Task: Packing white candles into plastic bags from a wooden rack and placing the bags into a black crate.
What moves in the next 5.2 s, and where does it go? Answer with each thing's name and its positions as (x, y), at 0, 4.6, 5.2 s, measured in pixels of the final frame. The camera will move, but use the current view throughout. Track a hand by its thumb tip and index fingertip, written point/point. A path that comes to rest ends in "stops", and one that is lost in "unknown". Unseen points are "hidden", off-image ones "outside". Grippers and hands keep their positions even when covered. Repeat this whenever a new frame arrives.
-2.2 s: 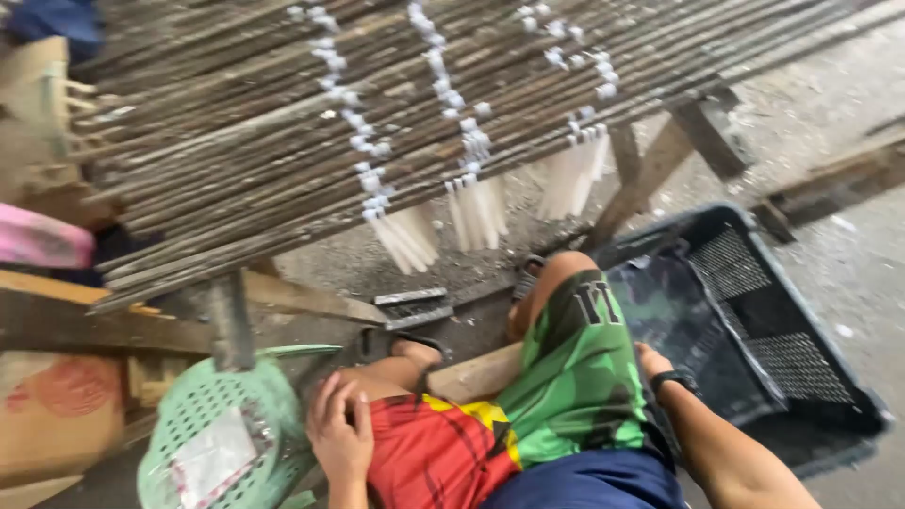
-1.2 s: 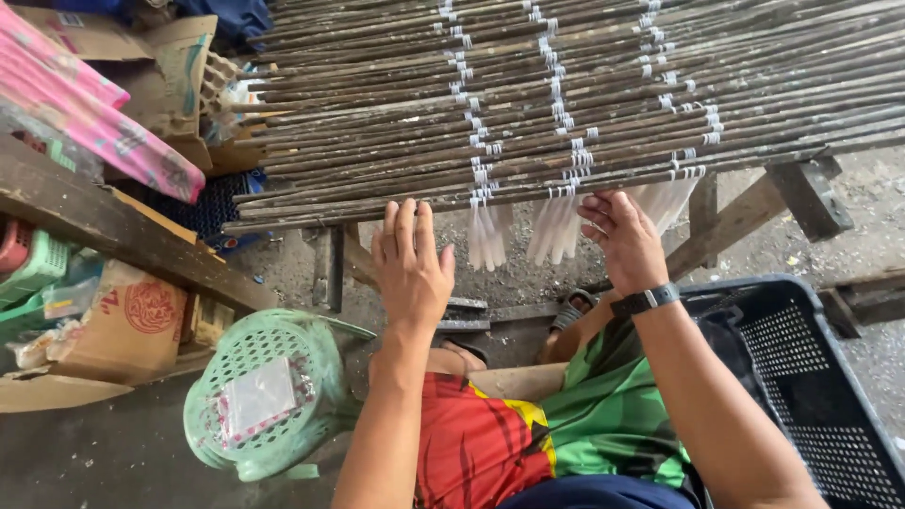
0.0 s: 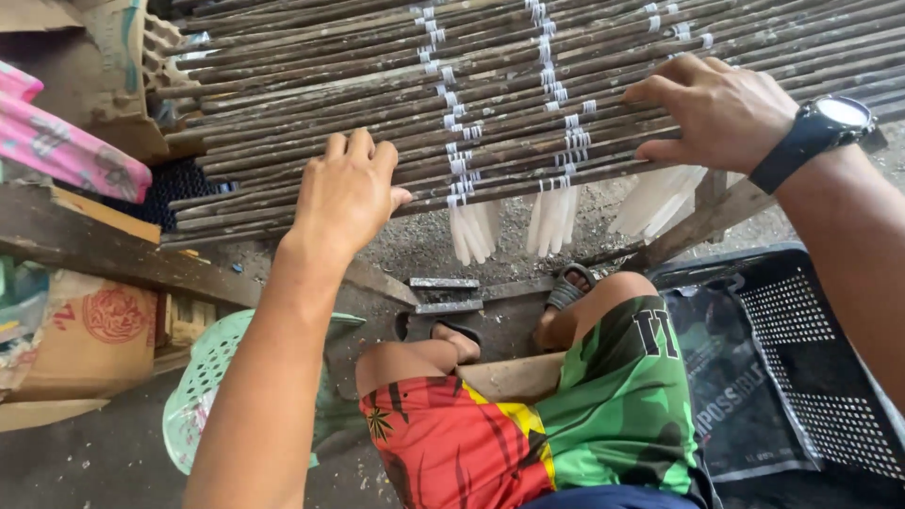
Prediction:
green plastic stool: (212, 393) hidden (386, 193)
wooden stick with hanging white candles: (556, 181) (552, 142) (552, 142)
left hand: (410, 196)/(382, 165) (413, 259)/(421, 249) (391, 230)/(402, 236)

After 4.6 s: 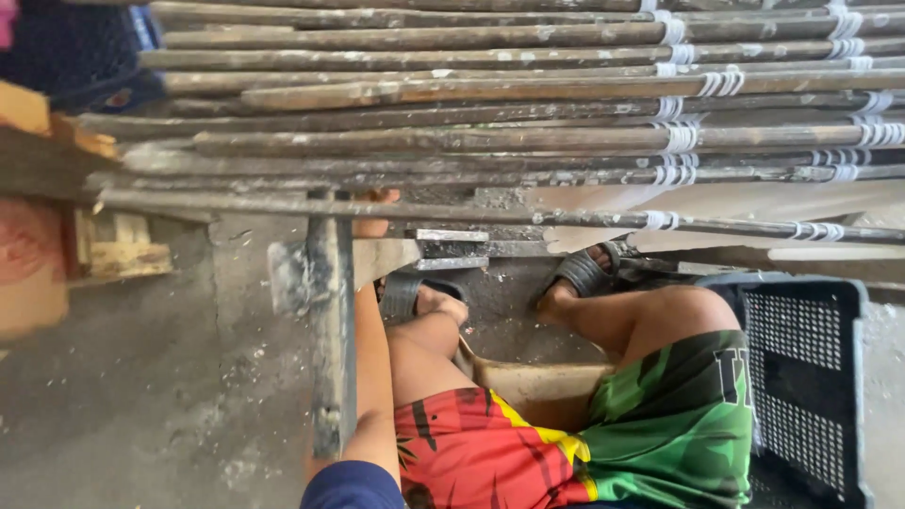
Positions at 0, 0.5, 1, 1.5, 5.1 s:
green plastic stool: hidden (422, 160) (404, 177) (578, 180) (433, 186)
left hand: (429, 226)/(439, 211) (411, 191)/(421, 196) (424, 151)/(423, 143) (560, 203)/(552, 210) (446, 237)/(432, 203)

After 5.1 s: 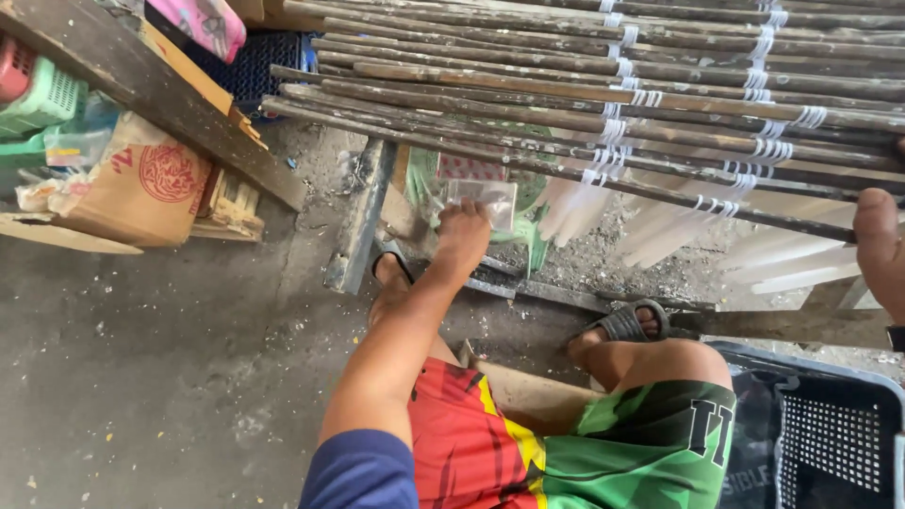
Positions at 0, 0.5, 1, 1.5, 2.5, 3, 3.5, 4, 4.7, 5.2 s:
stack of clear plastic bags: (481, 204) (500, 182) (492, 298) (559, 469) (530, 468) (524, 478) (521, 432) (520, 425) stops
clear wrapper with red print: (481, 204) (500, 182) (492, 298) (554, 467) (524, 466) (521, 477) (521, 432) (520, 425) stops
left hand: (479, 231)/(474, 203) (474, 197)/(483, 172) (488, 306)/(467, 309) outside/(566, 497) (459, 446)/(477, 454) (494, 468)/(487, 460) (484, 426)/(477, 423) (482, 421)/(484, 420) (485, 423)/(484, 424) (478, 434)/(481, 426)

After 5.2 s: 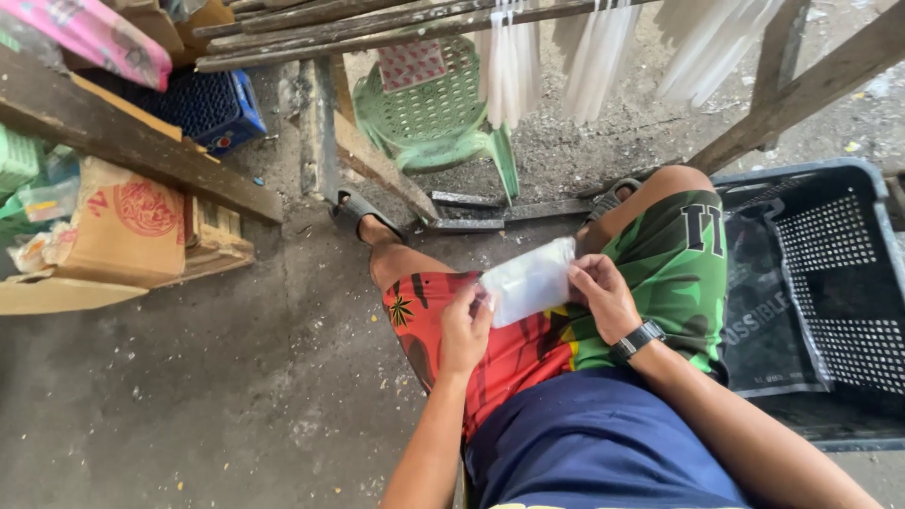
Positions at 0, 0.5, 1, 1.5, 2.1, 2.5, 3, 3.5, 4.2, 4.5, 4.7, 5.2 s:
stack of clear plastic bags: (529, 281) (575, 268) (583, 264) (577, 269) (540, 282) (548, 286) (556, 286) (555, 289) (537, 287) (533, 293) (539, 302) (516, 310)
clear wrapper with red print: (529, 281) (579, 265) (590, 259) (583, 266) (546, 279) (545, 286) (553, 286) (556, 287) (560, 275) (555, 281) (555, 291) (623, 254)
left hand: (489, 299)/(490, 294) (545, 311)/(547, 309) (544, 312)/(541, 305) (527, 311)/(527, 314) (476, 299)/(486, 300) (494, 310)/(499, 327) (507, 314)/(511, 311) (513, 325)/(525, 312) (500, 308)/(500, 319) (501, 306)/(510, 310) (514, 317)/(517, 313) (494, 313)/(499, 306)
right hand: (573, 270)/(577, 266) (637, 255)/(581, 260) (593, 279)/(585, 286) (591, 306)/(584, 298) (601, 296)/(576, 258) (608, 296)/(593, 254) (608, 294)/(593, 254) (605, 294)/(581, 268) (625, 257)/(601, 250) (619, 255)/(597, 247) (599, 285)/(595, 264) (668, 240)/(662, 237)

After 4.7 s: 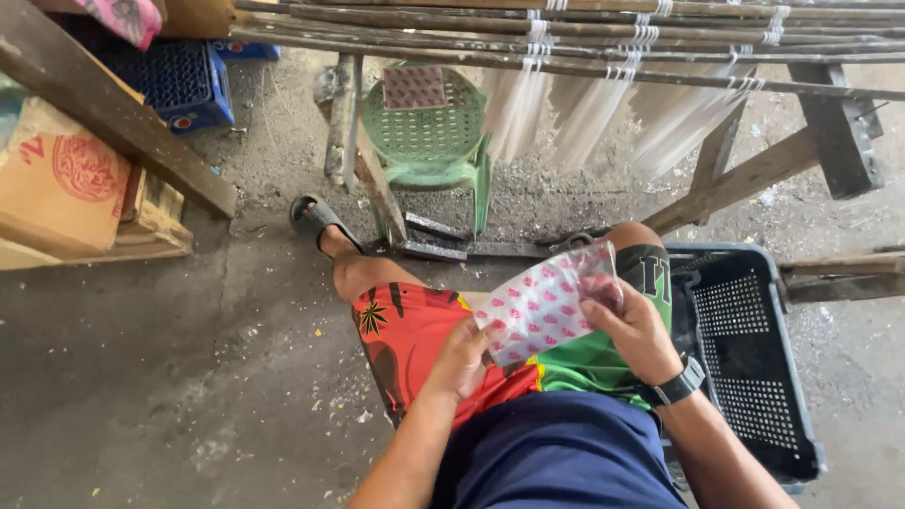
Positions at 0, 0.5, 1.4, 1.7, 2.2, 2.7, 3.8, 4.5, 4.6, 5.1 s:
stack of clear plastic bags: (530, 311) (506, 317) (429, 270) (425, 278) (432, 269) (508, 268) (430, 182) (432, 127) stops
clear wrapper with red print: (552, 300) (612, 275) (434, 143) (420, 136) (430, 118) (430, 118) (430, 118) hidden hidden hidden
single clear plastic bag: hidden hidden hidden hidden hidden hidden (603, 250) (612, 255) (587, 268) (567, 273)
left hand: (505, 322)/(507, 320) (485, 317)/(490, 311) (400, 281)/(412, 266) (394, 289)/(405, 279) (406, 280)/(415, 263) (492, 281)/(493, 271) (412, 186)/(407, 183) (492, 239)/(494, 232) (532, 271)/(522, 238) (551, 284)/(544, 287)
right hand: (588, 301)/(585, 282) (648, 269)/(643, 266) (460, 150)/(461, 151) (437, 128)/(445, 119) (457, 136)/(478, 135) (532, 268)/(527, 257) (643, 246)/(614, 245) (635, 252)/(597, 247) (617, 264)/(579, 264) (594, 309)/(574, 245)

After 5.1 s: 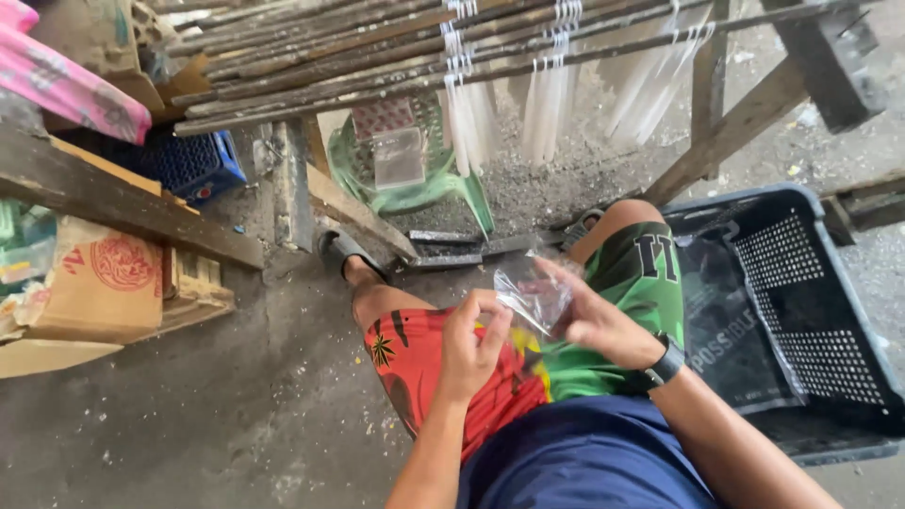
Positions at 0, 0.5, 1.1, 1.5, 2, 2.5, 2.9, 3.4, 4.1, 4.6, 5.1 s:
single clear plastic bag: (532, 294) (556, 303) (539, 289) (536, 293) (529, 289) (527, 289) (530, 281) (615, 280) (539, 298) (562, 295) (589, 288)
left hand: (512, 310)/(509, 314) (518, 349)/(506, 326) (457, 308)/(467, 311) (453, 308)/(461, 324) (439, 302)/(449, 310) (427, 300)/(439, 306) (430, 302)/(442, 318) (525, 311)/(520, 320) (462, 309)/(461, 319) (490, 306)/(491, 313) (482, 289)/(484, 291)
right hand: (563, 327)/(541, 258) (620, 260)/(600, 260) (631, 254)/(625, 257) (634, 252)/(623, 251) (629, 253)/(620, 258) (631, 252)/(620, 251) (632, 250)/(622, 252) (731, 219)/(722, 228) (621, 264)/(614, 270) (647, 251)/(644, 253) (651, 251)/(649, 244)

